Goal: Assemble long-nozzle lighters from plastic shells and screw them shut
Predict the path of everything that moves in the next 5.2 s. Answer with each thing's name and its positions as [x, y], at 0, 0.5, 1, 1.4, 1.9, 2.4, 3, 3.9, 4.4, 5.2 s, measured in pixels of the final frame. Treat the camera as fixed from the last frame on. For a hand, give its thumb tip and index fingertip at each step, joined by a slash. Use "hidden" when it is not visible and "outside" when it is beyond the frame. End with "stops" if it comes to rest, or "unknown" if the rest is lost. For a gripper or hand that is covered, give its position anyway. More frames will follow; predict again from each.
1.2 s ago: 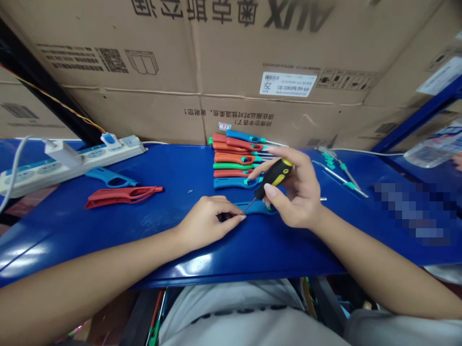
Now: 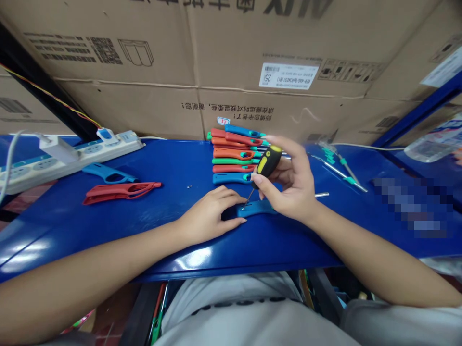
black and yellow screwdriver: [265, 167] [260, 173] [261, 176] [260, 179] [260, 178] [260, 176] [262, 177] [259, 181] [248, 182] [255, 174]
left hand: [246, 220]/[251, 203] [246, 222]/[251, 205] [246, 221]/[250, 206] [245, 221]/[251, 204] [245, 221]/[251, 203] [245, 222]/[250, 204] [245, 222]/[244, 210] stops
right hand: [252, 180]/[264, 140] [249, 186]/[258, 147] [250, 191]/[259, 153] [249, 195]/[258, 157] [249, 194]/[257, 155] [251, 192]/[259, 155] [252, 193]/[264, 154] [247, 198]/[250, 161] [245, 177]/[232, 156] [253, 178]/[244, 156]

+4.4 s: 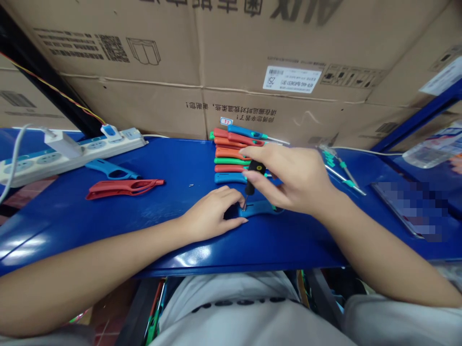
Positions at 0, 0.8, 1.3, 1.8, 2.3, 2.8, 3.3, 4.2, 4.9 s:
black and yellow screwdriver: [252, 181] [259, 173] [261, 174] [262, 176] [256, 174] [257, 173] [255, 174] [260, 173] [255, 174]
right hand: [249, 176]/[237, 155] [257, 177]/[249, 155] [253, 179]/[250, 155] [258, 179]/[252, 156] [266, 170]/[248, 153] [262, 166]/[248, 147] [255, 174]/[244, 150] [255, 177]/[251, 156] [264, 170]/[244, 151]

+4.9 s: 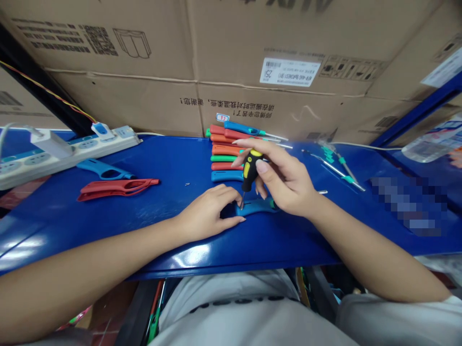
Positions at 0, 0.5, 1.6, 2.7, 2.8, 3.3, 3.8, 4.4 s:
black and yellow screwdriver: [250, 172] [250, 173] [252, 174] [252, 174] [260, 177] [256, 178] [256, 177] [253, 176]
right hand: [260, 167]/[238, 148] [253, 170]/[237, 150] [263, 169]/[237, 153] [248, 176]/[242, 158] [244, 184]/[244, 165] [252, 178]/[242, 159] [262, 177]/[237, 149] [248, 178]/[241, 161]

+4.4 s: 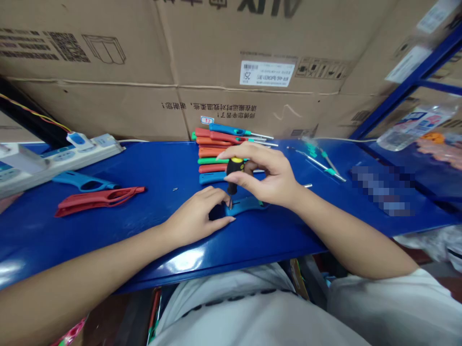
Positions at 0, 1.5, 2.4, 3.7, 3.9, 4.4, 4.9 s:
right hand: [228, 179]/[221, 163] [239, 172]/[214, 163] [235, 169]/[212, 159] [233, 173]/[216, 162] [233, 181]/[225, 169] [240, 171]/[217, 165] [239, 165]/[216, 154]

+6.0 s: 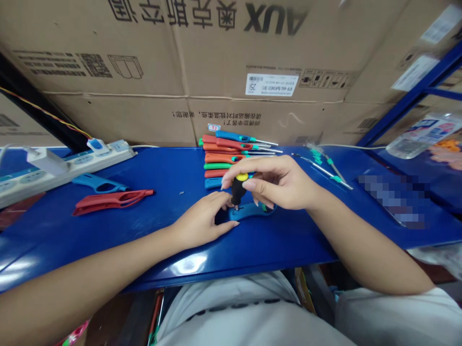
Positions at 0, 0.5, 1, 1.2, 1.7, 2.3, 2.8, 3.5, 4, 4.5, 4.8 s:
black and yellow screwdriver: [238, 189] [231, 192] [234, 183] [235, 182] [237, 186] [304, 135] [313, 145] [291, 159] stops
blue long-nozzle lighter: [255, 210] [252, 212] [253, 211] [254, 210] [247, 214] [245, 211] [248, 206] [233, 158] [234, 154] stops
left hand: [237, 223]/[237, 211] [237, 222]/[236, 212] [238, 223]/[237, 212] [238, 223]/[239, 212] [238, 222]/[237, 212] [226, 224]/[230, 202] [230, 208]/[241, 196] [217, 161]/[224, 157] [218, 155]/[227, 151] stops
right hand: [244, 186]/[224, 183] [229, 191]/[220, 188] [231, 181]/[222, 168] [241, 187]/[217, 168] [220, 199]/[227, 183] [293, 132]/[298, 127] [310, 144]/[312, 143] [291, 163]/[292, 165] [288, 164]/[288, 165] [285, 164]/[286, 164] [283, 161]/[286, 162]

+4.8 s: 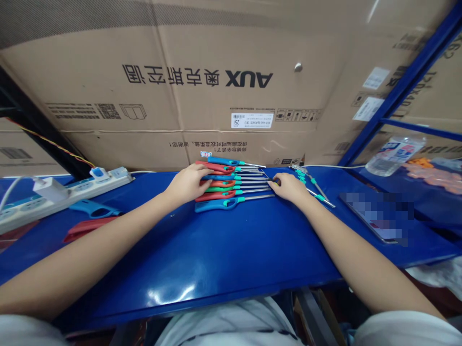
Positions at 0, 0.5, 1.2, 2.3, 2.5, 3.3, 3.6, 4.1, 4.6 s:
red plastic shell half: [87, 227] [87, 227] [93, 226] [206, 248] [196, 239] [230, 226] [230, 224] [226, 215] [226, 216]
red plastic shell half: [77, 235] [77, 235] [91, 235] [205, 256] [205, 249] [228, 232] [228, 230] [224, 223] [224, 223]
left hand: [210, 181]/[215, 174] [198, 178]/[182, 193] [121, 229]/[134, 213] [214, 264]/[229, 252] [224, 252]/[224, 253] [222, 236]/[228, 224] [221, 237]/[226, 223] [221, 234]/[224, 213] [220, 232]/[223, 209]
right hand: [270, 182]/[273, 183] [272, 176]/[274, 178] [272, 176]/[272, 178] [232, 265]/[223, 245] [223, 264]/[219, 253] [250, 239]/[254, 232] [249, 234]/[254, 227] [243, 213]/[241, 214] [244, 216]/[244, 216]

